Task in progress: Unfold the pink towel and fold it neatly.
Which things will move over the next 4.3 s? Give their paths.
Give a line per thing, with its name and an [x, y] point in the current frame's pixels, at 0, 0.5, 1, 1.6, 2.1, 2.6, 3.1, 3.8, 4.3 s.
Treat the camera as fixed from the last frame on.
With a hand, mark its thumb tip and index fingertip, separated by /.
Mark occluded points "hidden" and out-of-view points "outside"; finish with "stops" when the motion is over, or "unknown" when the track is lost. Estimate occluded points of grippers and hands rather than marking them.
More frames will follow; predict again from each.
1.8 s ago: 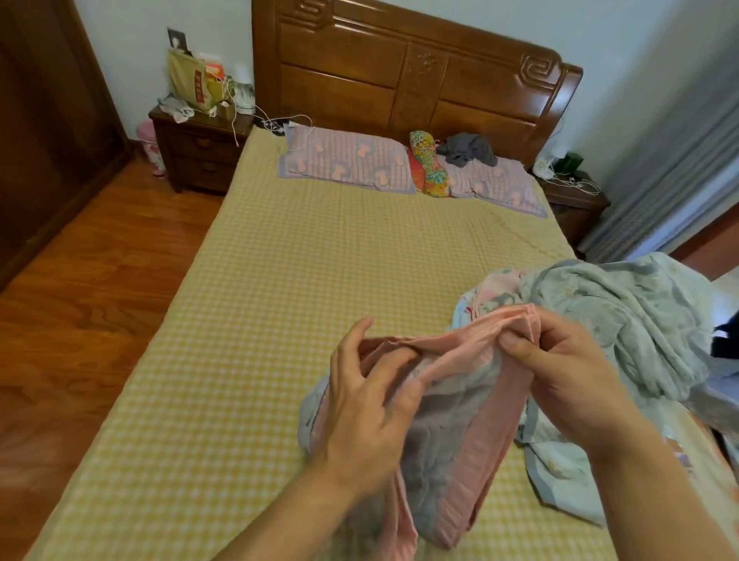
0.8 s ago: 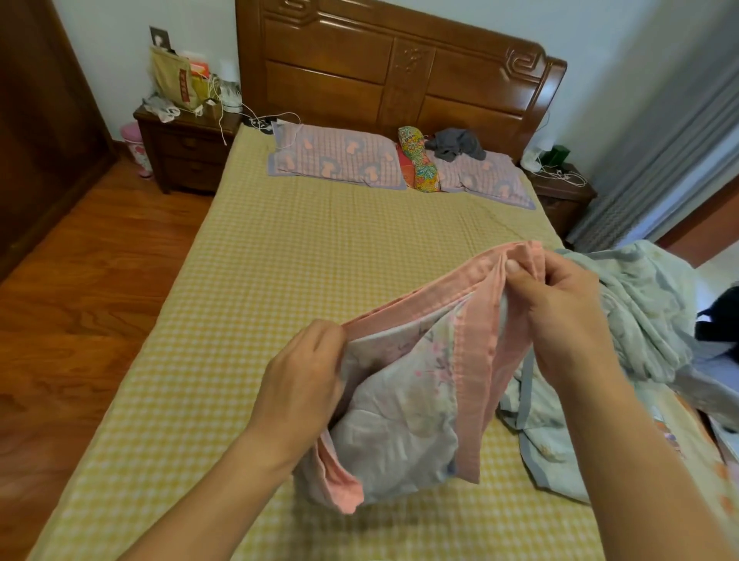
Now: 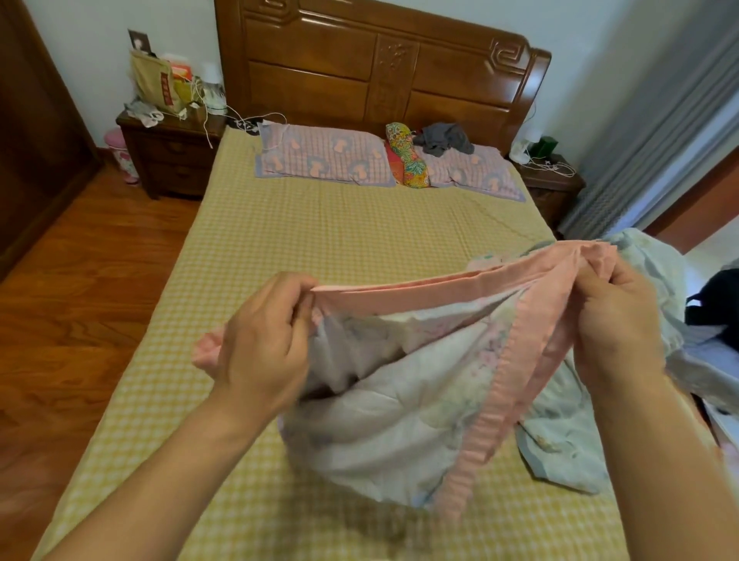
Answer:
light blue towel with pink border: [421, 382] [359, 407] [424, 426] [392, 357] [421, 372] [415, 357] [408, 358] [415, 343] [442, 358]
left hand: [302, 293]/[313, 293] [292, 322]/[304, 314] [395, 448]/[414, 430] [433, 383]/[407, 390] [344, 385]/[343, 394] [297, 352]/[300, 343] [445, 410]/[412, 407] [344, 373]/[345, 366] [327, 367]/[340, 357]
right hand: [569, 261]/[553, 268] [481, 303]/[475, 318] [519, 274]/[516, 297] [428, 296]/[441, 309] [497, 257]/[491, 252] [480, 244]/[488, 258] [459, 255]/[471, 270] [485, 236]/[483, 242] [522, 247]/[515, 242]

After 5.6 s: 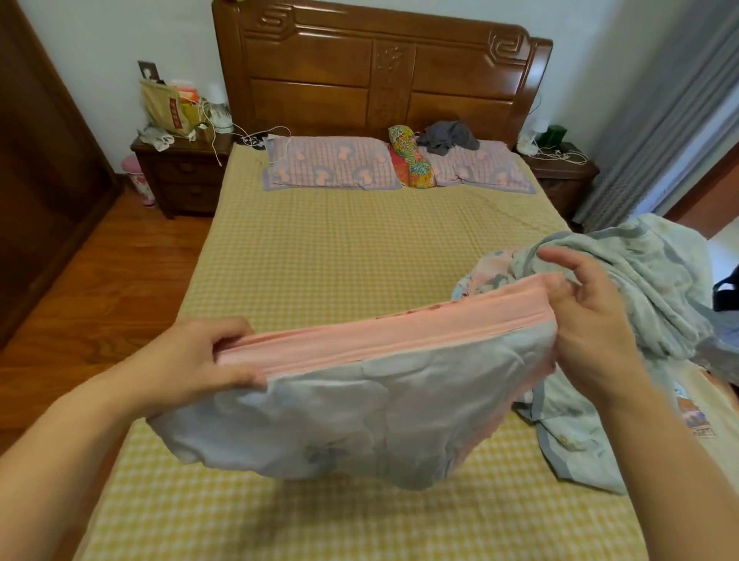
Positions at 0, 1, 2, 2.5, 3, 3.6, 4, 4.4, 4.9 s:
light blue towel with pink border: [364, 399] [372, 338] [343, 441] [346, 413] [358, 121] [345, 263] [365, 267] [360, 294] [347, 469]
left hand: [272, 376]/[255, 355] [235, 421]/[235, 397] outside [230, 463]/[238, 453] outside [109, 61]/[125, 40] [211, 145]/[229, 136] [232, 342]/[231, 338] [261, 549]/[246, 547]
right hand: [548, 274]/[537, 254] [514, 333]/[504, 353] [443, 529]/[453, 537] [482, 416]/[461, 414] [567, 26]/[566, 12] [528, 69]/[528, 42] [517, 161]/[500, 162] [480, 344]/[479, 342] [474, 539]/[474, 546]

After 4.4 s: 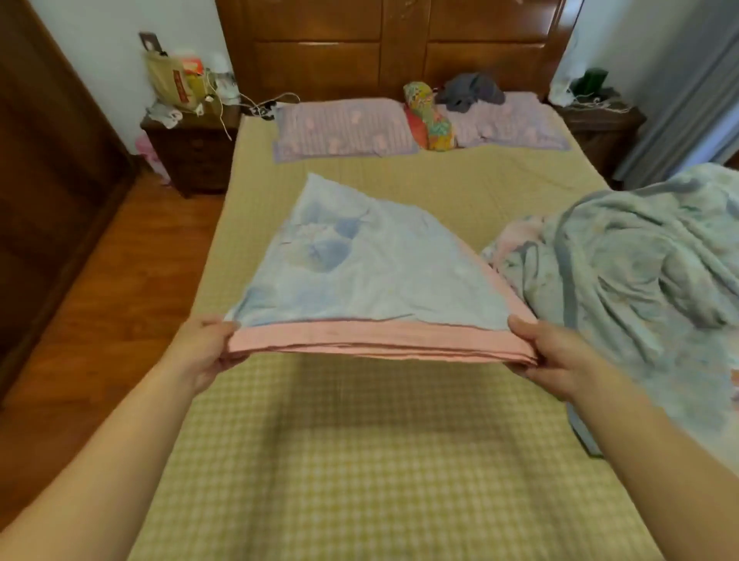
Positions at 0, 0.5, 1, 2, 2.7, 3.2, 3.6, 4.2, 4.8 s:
light blue towel with pink border: [369, 272] [366, 447] [376, 413] [361, 399] [367, 396] [364, 394] [363, 398] [365, 411] [364, 431]
left hand: [238, 326]/[237, 322] [284, 523]/[270, 520] [327, 355]/[311, 340] [334, 360]/[335, 337] [338, 353]/[334, 335] [302, 321]/[302, 330] [302, 324]/[301, 331] [292, 362]/[289, 380] [282, 418]/[280, 437]
right hand: [505, 323]/[504, 320] [498, 519]/[498, 526] [420, 355]/[421, 350] [385, 360]/[384, 366] [419, 331]/[421, 325] [416, 313]/[419, 312] [422, 318]/[425, 316] [427, 352]/[429, 362] [435, 400]/[439, 416]

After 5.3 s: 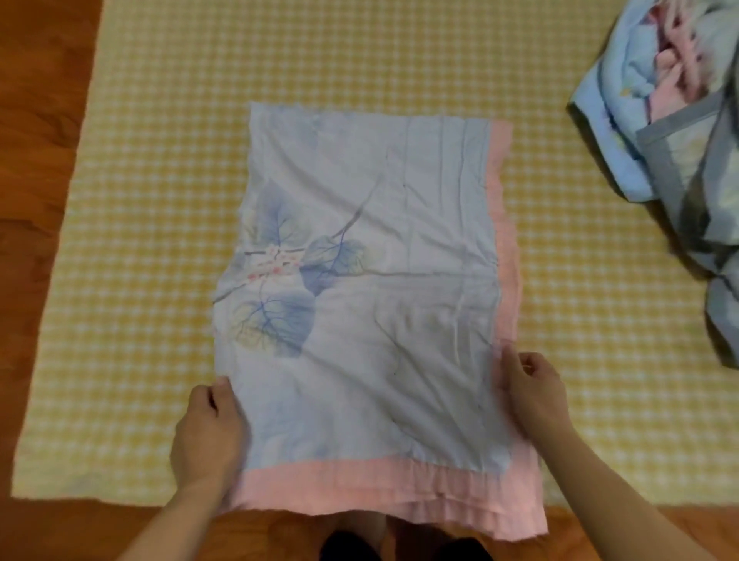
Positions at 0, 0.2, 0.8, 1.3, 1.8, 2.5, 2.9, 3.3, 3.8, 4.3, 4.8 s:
light blue towel with pink border: [372, 307] [372, 305] [377, 314] [373, 310] [391, 342] [406, 361] [380, 302] [375, 282] [386, 288] [379, 264] [382, 271]
left hand: [218, 380]/[223, 405] [208, 400]/[211, 429] [203, 437]/[199, 475] [240, 452]/[206, 445] [216, 531]/[217, 503] [170, 294]/[213, 284] [256, 225]/[247, 242] [235, 245]/[233, 221] [242, 208]/[246, 201] [333, 289]/[304, 260] [217, 319]/[242, 341]
right hand: [506, 346]/[503, 369] [510, 363]/[513, 381] [531, 441]/[516, 445] [528, 475]/[551, 497] [588, 529]/[575, 498] [615, 269]/[593, 275] [477, 224]/[517, 215] [382, 250]/[367, 223] [469, 214]/[484, 209] [409, 266]/[420, 227] [539, 306]/[533, 324]

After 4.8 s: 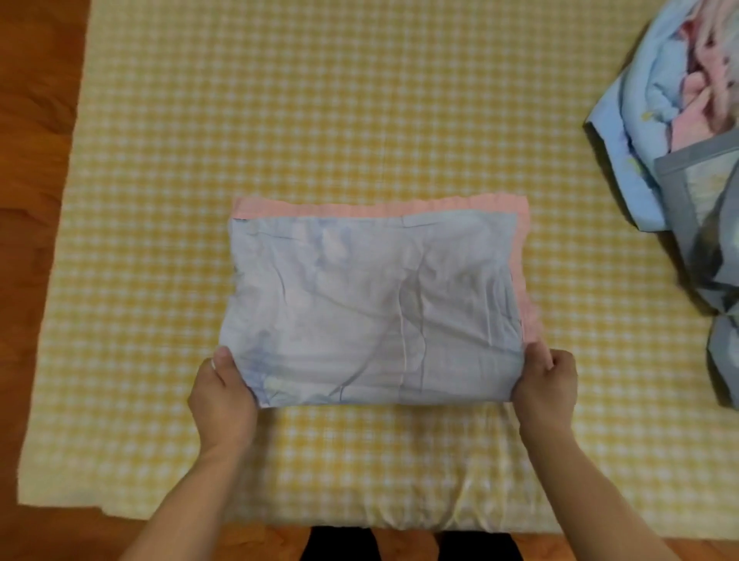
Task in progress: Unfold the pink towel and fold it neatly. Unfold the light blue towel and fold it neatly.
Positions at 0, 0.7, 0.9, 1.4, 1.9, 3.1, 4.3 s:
light blue towel with pink border: [381, 303] [384, 311] [387, 317] [387, 321] [384, 323] [271, 115] [249, 147]
pale green blanket with gray trim: [707, 226] [707, 226] [707, 226] [707, 226] [707, 226] [707, 226] outside
left hand: [214, 352]/[239, 369] [319, 317]/[300, 283] [273, 284]/[238, 251] [217, 199]/[206, 197] [202, 220]/[188, 224] outside outside
right hand: [539, 345]/[532, 361] [430, 299]/[443, 262] [464, 247]/[491, 219] [477, 220]/[509, 193] [442, 248]/[467, 217] [369, 19]/[379, 41] outside

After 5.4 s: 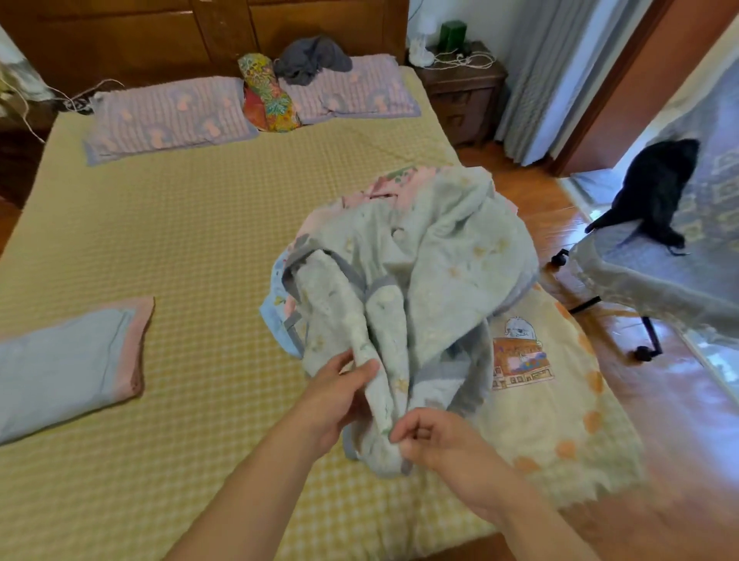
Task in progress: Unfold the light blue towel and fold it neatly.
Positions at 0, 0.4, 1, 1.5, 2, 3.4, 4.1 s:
pale green blanket with gray trim: [404, 301] [391, 331] [375, 339] [379, 345] [369, 346] [294, 409] [338, 496]
left hand: [379, 365]/[378, 359] [231, 469]/[258, 445] [165, 519]/[143, 458] [155, 433]/[161, 448] [147, 463]/[142, 417] outside outside
right hand: [398, 452]/[394, 446] [397, 403]/[395, 402] [241, 465]/[253, 466] outside/[278, 534] [357, 420]/[366, 437] outside outside

